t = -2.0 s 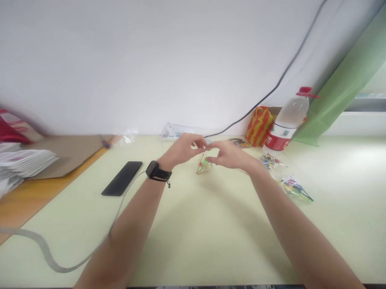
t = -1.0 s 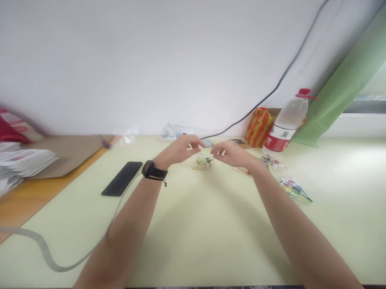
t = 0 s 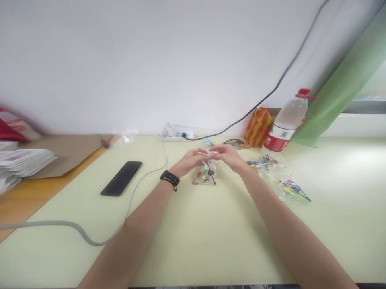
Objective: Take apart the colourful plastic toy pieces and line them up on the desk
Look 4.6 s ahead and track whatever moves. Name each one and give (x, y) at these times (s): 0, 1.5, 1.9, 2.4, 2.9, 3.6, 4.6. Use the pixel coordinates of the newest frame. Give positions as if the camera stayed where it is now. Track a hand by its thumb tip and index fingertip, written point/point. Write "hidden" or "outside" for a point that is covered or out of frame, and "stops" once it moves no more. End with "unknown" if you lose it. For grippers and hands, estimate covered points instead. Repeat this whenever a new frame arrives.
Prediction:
clear plastic toy bag: (205, 172) (205, 201) (207, 197) stops
left hand: (210, 158)/(208, 155) (200, 179)/(200, 176) (206, 175)/(203, 177) (201, 173)/(202, 172) (205, 175)/(204, 171) (204, 175)/(204, 172) (202, 175)/(202, 175)
right hand: (209, 156)/(209, 152) (214, 177)/(218, 178) (218, 176)/(221, 177) (221, 176)/(221, 176) (218, 176)/(222, 176) (219, 174)/(218, 174) (221, 176)/(218, 176)

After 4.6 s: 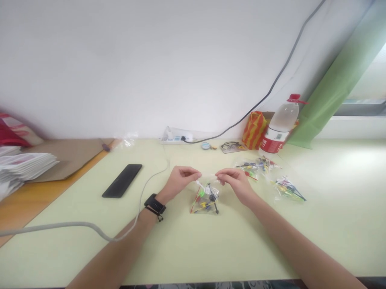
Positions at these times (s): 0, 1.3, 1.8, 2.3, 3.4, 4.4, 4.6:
left hand: (201, 176)/(201, 176) (203, 177)/(203, 175) (203, 176)/(200, 178) (208, 181)/(208, 183) (203, 176)/(203, 173) (207, 178)/(206, 181) (209, 181)/(210, 181)
right hand: (219, 176)/(216, 177) (216, 177)/(214, 172) (214, 177)/(214, 175) (210, 179)/(211, 183) (218, 176)/(215, 177) (216, 178)/(218, 186) (215, 178)/(214, 183)

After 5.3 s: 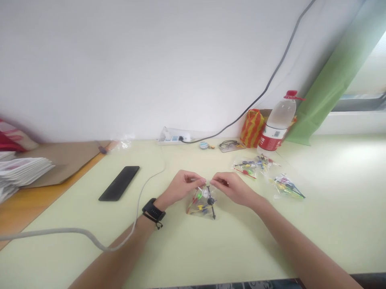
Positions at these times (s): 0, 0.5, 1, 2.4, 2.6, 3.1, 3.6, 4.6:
clear plastic toy bag: (202, 201) (204, 199) (207, 191) (261, 184) (258, 187) stops
black smartphone: (119, 183) (119, 183) (119, 183) (119, 183) (119, 183) (122, 180) (122, 178) (114, 175)
left hand: (206, 181)/(206, 186) (202, 180)/(202, 183) (200, 175)/(200, 175) (197, 267)/(209, 232) (154, 270)/(173, 248) (125, 184)/(107, 179) (131, 175)/(118, 167) (124, 181)/(117, 173)
right hand: (213, 182)/(217, 190) (215, 180)/(222, 189) (217, 176)/(214, 178) (232, 180)/(236, 183) (223, 186)/(224, 187) (215, 193)/(215, 195) (215, 193)/(214, 195) (217, 189)/(216, 191)

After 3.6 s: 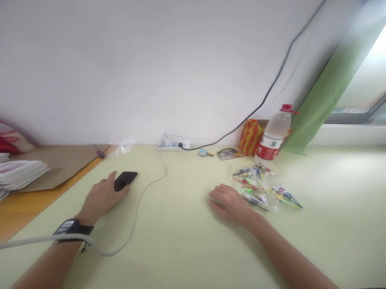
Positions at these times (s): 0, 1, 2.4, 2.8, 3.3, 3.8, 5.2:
black smartphone: (121, 185) (113, 181) (116, 177) (117, 179) (117, 182) (118, 182) hidden
left hand: (130, 181)/(117, 172) (123, 187)/(115, 179) (112, 177)/(122, 169) (115, 179)/(122, 171) (115, 177)/(123, 175) (113, 175)/(123, 174) unknown

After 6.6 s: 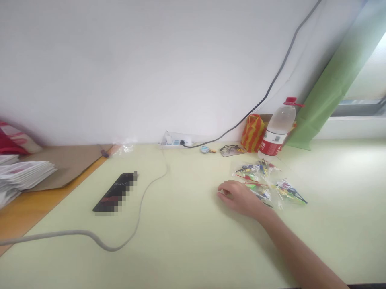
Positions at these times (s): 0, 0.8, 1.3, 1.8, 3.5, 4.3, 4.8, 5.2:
clear plastic toy bag: (261, 192) (261, 192) (261, 192) (261, 192) (261, 192) (254, 197) (212, 193) (206, 191)
white charging cable: (116, 249) (116, 249) (130, 249) (148, 248) hidden (132, 154) stops
right hand: (221, 195)/(221, 197) (222, 194)/(221, 196) (222, 194)/(222, 197) (222, 194)/(222, 197) (225, 194)/(225, 196) (248, 179)/(250, 181) (227, 184)/(229, 180) (216, 193)/(213, 181)

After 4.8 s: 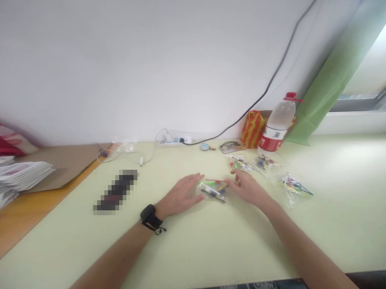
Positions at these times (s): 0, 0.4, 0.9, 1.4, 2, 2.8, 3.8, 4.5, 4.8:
clear plastic toy bag: (213, 189) (208, 187) (203, 178) (203, 162) (216, 154) hidden hidden hidden hidden
bunch of colourful plastic toy sticks: hidden hidden (203, 180) (204, 165) (205, 186) stops
bright green plastic toy piece: hidden hidden hidden (199, 172) (191, 183) (182, 173) (181, 170) (183, 173) (182, 175)
yellow-green plastic toy piece: hidden hidden hidden hidden hidden (187, 170) (183, 167) (187, 166) (194, 165)
left hand: (202, 197)/(204, 177) (203, 196)/(204, 180) (204, 196)/(201, 173) (200, 191)/(193, 167) (195, 186)/(197, 180) (187, 175)/(184, 169) (183, 171)/(181, 169) (184, 175)/(180, 175) (183, 177)/(182, 175)
right hand: (228, 180)/(230, 177) (217, 189)/(213, 178) (215, 171)/(209, 167) (210, 147)/(203, 147) (233, 147)/(225, 148) (193, 172)/(189, 167) (183, 171)/(182, 172) (187, 171)/(185, 172) (196, 171)/(192, 164)

